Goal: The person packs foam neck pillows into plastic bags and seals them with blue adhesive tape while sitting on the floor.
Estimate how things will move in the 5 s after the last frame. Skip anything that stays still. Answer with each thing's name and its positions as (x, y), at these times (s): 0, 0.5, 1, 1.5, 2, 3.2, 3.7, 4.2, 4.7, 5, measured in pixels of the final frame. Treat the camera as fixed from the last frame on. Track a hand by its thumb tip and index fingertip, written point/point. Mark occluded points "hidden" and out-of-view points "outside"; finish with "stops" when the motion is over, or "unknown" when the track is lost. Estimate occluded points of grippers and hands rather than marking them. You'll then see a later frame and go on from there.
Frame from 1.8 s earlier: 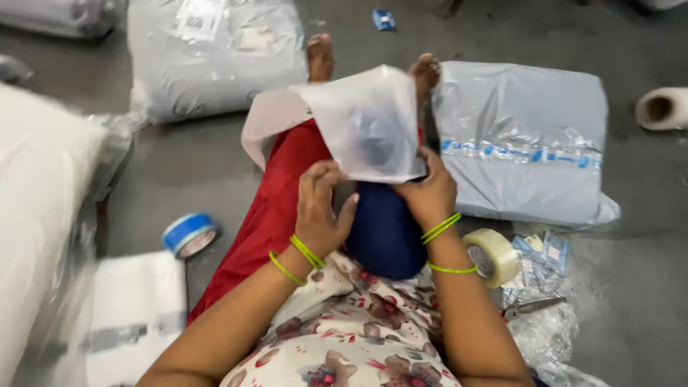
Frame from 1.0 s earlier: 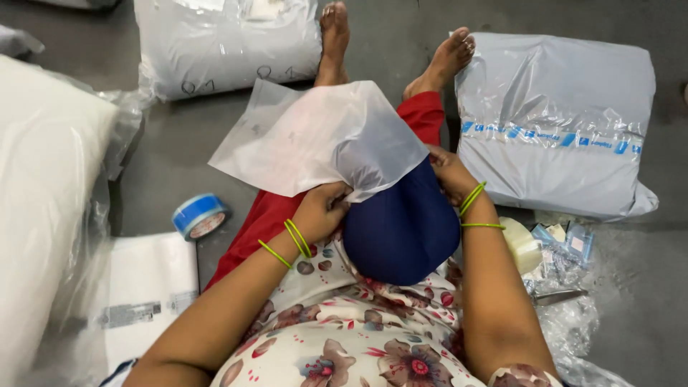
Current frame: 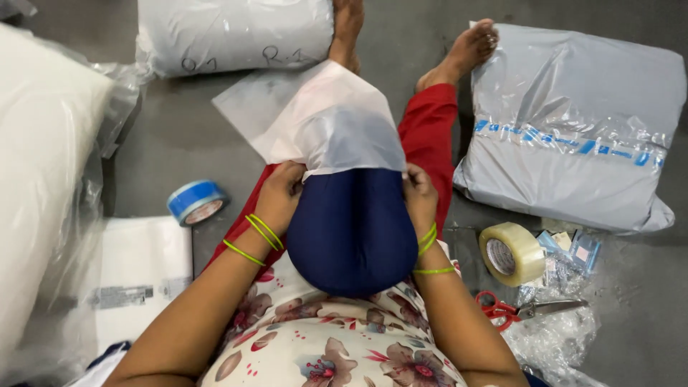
navy blue neck pillow: (351, 210) (365, 237) (368, 259) (375, 242) (379, 247) (383, 148) (393, 137) (380, 170) (381, 166) (388, 144)
translucent plastic bag: (320, 120) (348, 141) (379, 179) (382, 183) (385, 184) (382, 107) (384, 101) (371, 123) (367, 148) (358, 133)
left hand: (306, 186)/(305, 177) (304, 209)/(305, 195) (290, 274)/(299, 263) (334, 257)/(311, 249) (333, 264)/(334, 246) (336, 141)/(334, 125) (340, 125)/(342, 119) (364, 164)/(353, 161) (416, 258)/(409, 241) (417, 241)/(415, 219)
right hand: (403, 174)/(400, 167) (440, 231)/(440, 227) (423, 338)/(435, 294) (421, 281)/(418, 276) (427, 314)/(428, 281) (424, 162)/(442, 155) (446, 124)/(455, 102) (379, 205)/(381, 153) (391, 223)/(394, 191) (403, 218)/(403, 184)

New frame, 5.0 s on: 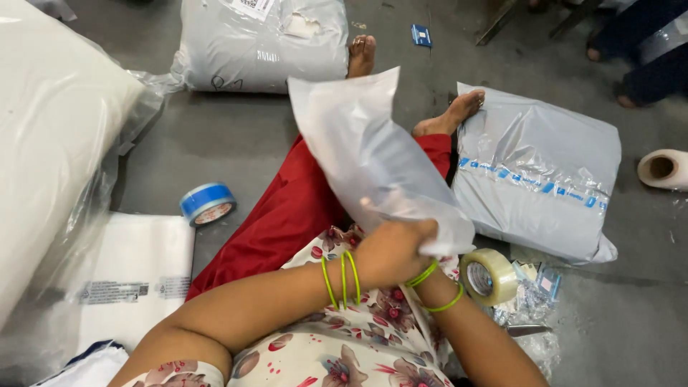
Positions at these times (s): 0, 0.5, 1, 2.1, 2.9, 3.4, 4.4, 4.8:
navy blue neck pillow: (396, 174) (371, 166) (410, 126) (417, 174) (417, 174) (398, 205) (402, 213) (392, 197)
translucent plastic bag: (376, 159) (376, 186) (409, 153) (436, 205) (417, 219) (396, 217) (403, 225) (398, 213)
left hand: (425, 260)/(425, 240) (450, 301)/(448, 279) (382, 280)/(386, 269) (350, 275)/(368, 273) (361, 239)/(401, 239) (345, 261)/(347, 273) (346, 306)/(365, 268) (349, 208)/(356, 213)
right hand: (406, 241)/(407, 211) (380, 256)/(374, 229) (369, 290)/(364, 266) (444, 306)/(480, 266) (471, 282)/(480, 250) (409, 288)/(407, 279) (475, 285)/(465, 276) (473, 220)/(471, 227)

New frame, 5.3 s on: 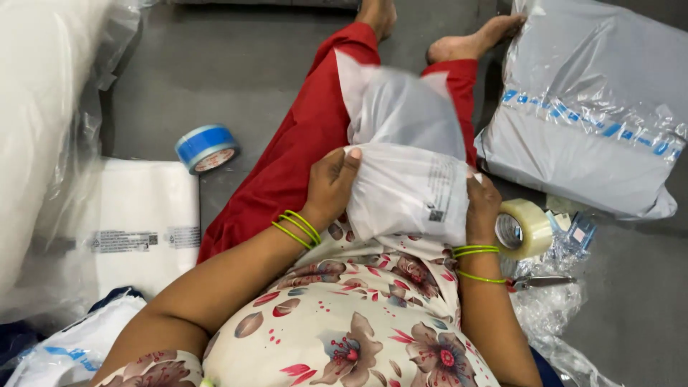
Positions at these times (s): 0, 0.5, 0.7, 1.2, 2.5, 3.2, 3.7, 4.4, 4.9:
navy blue neck pillow: (406, 129) (394, 56) (372, 112) (380, 125) stops
translucent plastic bag: (406, 151) (392, 75) (371, 124) (379, 134) stops
blue tape roll: (206, 149) hidden hidden hidden (412, 262) (487, 296) (490, 291) (459, 193) (438, 168)
left hand: (357, 152)/(358, 161) (339, 91)/(335, 93) (320, 136)/(313, 145) (288, 116)/(294, 114) (401, 312)/(410, 231) (443, 271)/(454, 252) (404, 256)/(438, 261) (320, 181)/(326, 176) (316, 126)/(320, 123)
right hand: (467, 174)/(462, 171) (449, 117)/(449, 107) (415, 153)/(420, 159) (450, 174)/(458, 169) (396, 294)/(449, 214) (540, 290)/(553, 272) (519, 282)/(543, 265) (468, 213)/(441, 201) (454, 186)/(433, 158)

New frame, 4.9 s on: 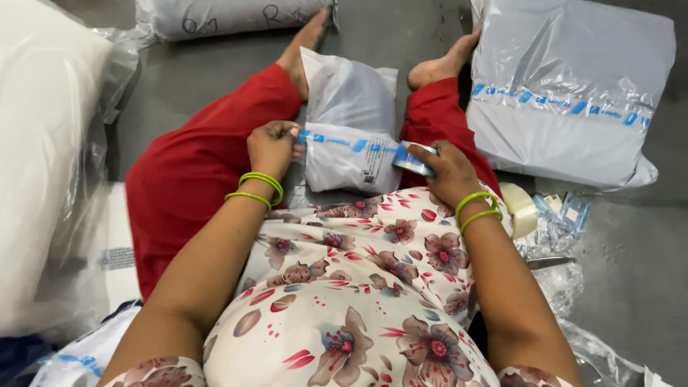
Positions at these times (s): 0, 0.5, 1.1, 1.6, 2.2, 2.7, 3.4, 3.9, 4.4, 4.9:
navy blue neck pillow: (350, 113) (350, 113) (362, 109) (358, 110) (368, 135) (380, 151) (374, 168) (360, 164) (357, 161) (342, 163)
translucent plastic bag: (350, 124) (355, 122) (363, 117) (358, 118) (366, 145) (376, 158) (373, 172) (357, 166) (354, 164) (341, 166)
blue tape roll: (415, 159) (419, 172) (409, 180) (412, 179) (424, 179) (317, 137) (317, 136) (403, 233) (387, 227) (382, 229)
left hand: (295, 129)/(298, 127) (293, 133)/(293, 132) (315, 142)/(312, 136) (300, 140)/(300, 134) (318, 153)/(337, 161) (284, 134)/(280, 127) (378, 206)/(355, 171) (339, 183)/(333, 179) (308, 166)/(308, 171) (296, 151)/(277, 135)
right hand: (432, 174)/(408, 149) (436, 168)/(422, 147) (411, 177)/(411, 162) (422, 174)/(411, 157) (429, 195)/(431, 135) (315, 152)/(326, 108) (304, 127)/(306, 107) (413, 242)/(397, 215) (376, 234)/(379, 217) (374, 237)/(375, 218)

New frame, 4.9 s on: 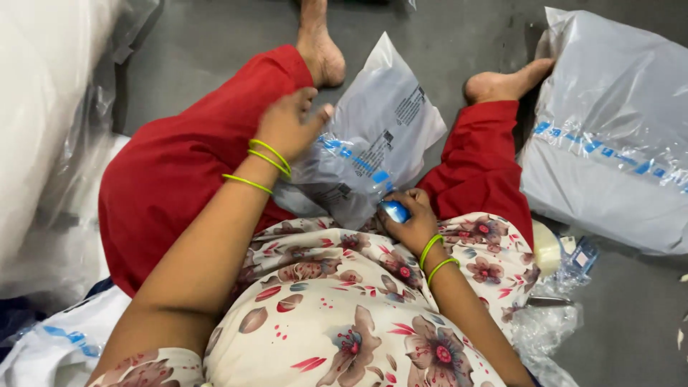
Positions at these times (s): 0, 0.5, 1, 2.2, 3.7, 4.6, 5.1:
navy blue neck pillow: (373, 134) (391, 134) (363, 138) (382, 113) (438, 106) (397, 99) (397, 99)
translucent plastic bag: (371, 138) (387, 138) (363, 138) (379, 114) (427, 104) (385, 98) (385, 98)
blue tape roll: (394, 211) (434, 175) (348, 96) (406, 211) (374, 186) (361, 223) (363, 221)
red-handled scissors: (543, 302) (543, 302) (543, 302) (543, 302) (543, 302) (533, 298) (525, 290)
left hand: (330, 112)/(313, 92) (336, 135)/(349, 151) (353, 133)/(308, 69) (334, 115)/(325, 103) (387, 194)/(373, 177) (362, 205)/(360, 198) (366, 208)/(361, 199)
right hand: (384, 217)/(390, 199) (435, 183)/(445, 121) (359, 52)/(357, 36) (405, 200)/(411, 203) (386, 169)/(393, 149) (498, 290)/(499, 289) (485, 279)/(494, 291)

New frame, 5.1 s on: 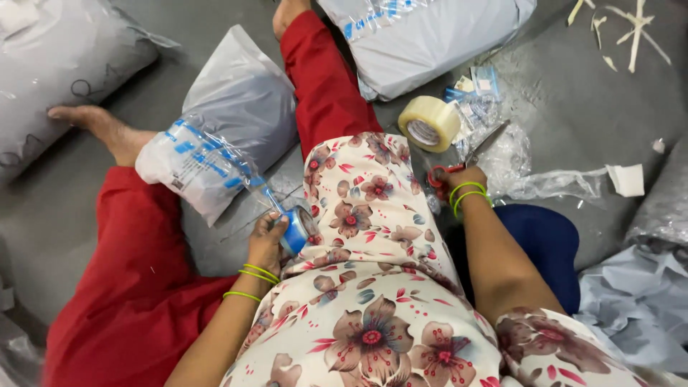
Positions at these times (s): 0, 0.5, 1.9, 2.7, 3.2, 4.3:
red-handled scissors: (469, 161) (513, 122) (323, 196) (297, 189) (317, 202) (311, 173)
left hand: (285, 220)/(279, 215) (284, 209)/(278, 203) (293, 214)/(289, 207) (299, 214)/(294, 207) (300, 215)/(294, 209) (304, 225)/(299, 218)
right hand: (439, 177)/(455, 179) (508, 144)/(501, 146) (371, 209)/(366, 198) (331, 200)/(346, 191) (363, 213)/(354, 192) (350, 172)/(349, 164)

